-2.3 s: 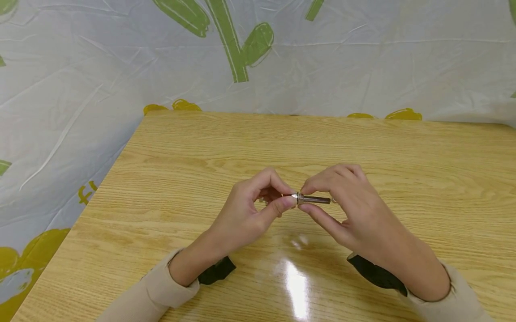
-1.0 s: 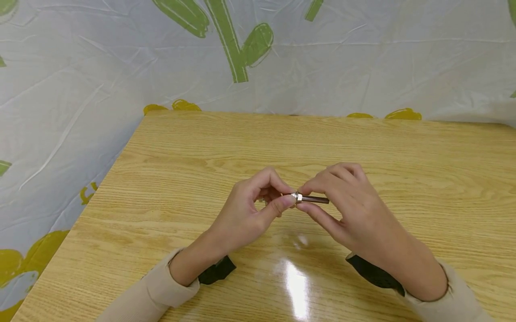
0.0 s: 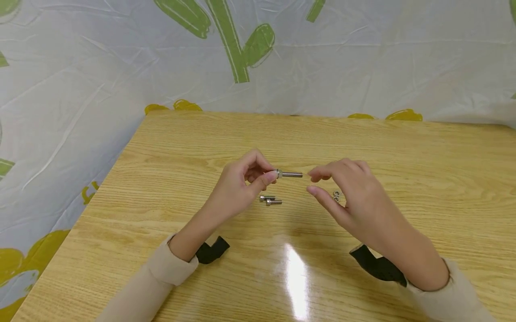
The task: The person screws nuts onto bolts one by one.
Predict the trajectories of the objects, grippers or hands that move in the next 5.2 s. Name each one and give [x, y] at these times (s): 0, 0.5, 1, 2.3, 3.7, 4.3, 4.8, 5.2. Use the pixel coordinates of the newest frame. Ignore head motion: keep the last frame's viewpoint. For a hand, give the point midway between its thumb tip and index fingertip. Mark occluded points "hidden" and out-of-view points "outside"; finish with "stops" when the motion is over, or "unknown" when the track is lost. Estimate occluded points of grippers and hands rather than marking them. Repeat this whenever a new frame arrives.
long steel bolt: [287, 174] [267, 174] [266, 183] stops
steel hex nut: [280, 174] [263, 172] hidden hidden hidden hidden hidden hidden
medium steel bolt: [267, 198] [267, 198] [267, 198] [268, 198] [297, 179] [298, 182] [296, 177] [301, 177]
steel hex nut: [337, 193] [337, 193] [337, 193] [337, 193] [337, 193] [335, 195] [336, 183] [330, 170]
left hand: [284, 176] [271, 173] [269, 183] [270, 201] [298, 184] [297, 185] [297, 182] [300, 181]
right hand: [318, 184] [330, 178] [337, 176] [339, 180] [343, 196] [342, 196] [342, 186] [337, 175]

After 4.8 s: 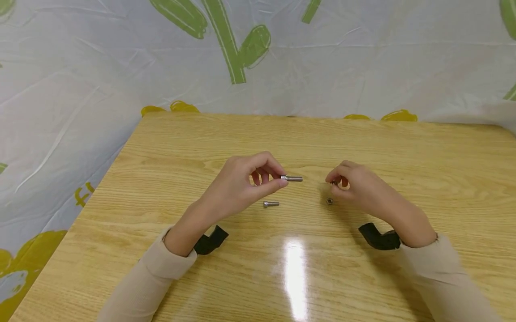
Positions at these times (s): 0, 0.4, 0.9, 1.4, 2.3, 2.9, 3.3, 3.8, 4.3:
medium steel bolt: [292, 178] [297, 177] [303, 180] [304, 182] [305, 182] [305, 182] [305, 184] stops
steel hex nut: [333, 183] [326, 171] [317, 181] [318, 184] [320, 188] [318, 183] [319, 184] stops
right hand: [338, 186] [333, 175] [324, 185] [327, 189] [327, 186] [326, 186] [325, 190] [326, 192] [319, 187]

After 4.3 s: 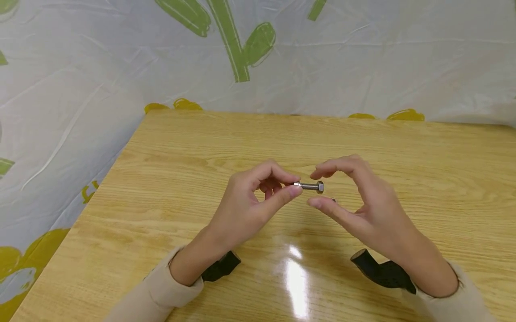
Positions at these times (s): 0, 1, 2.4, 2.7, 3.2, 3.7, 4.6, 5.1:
right hand: [323, 187] [323, 192] [318, 193] [322, 197] [321, 188] [322, 196] stops

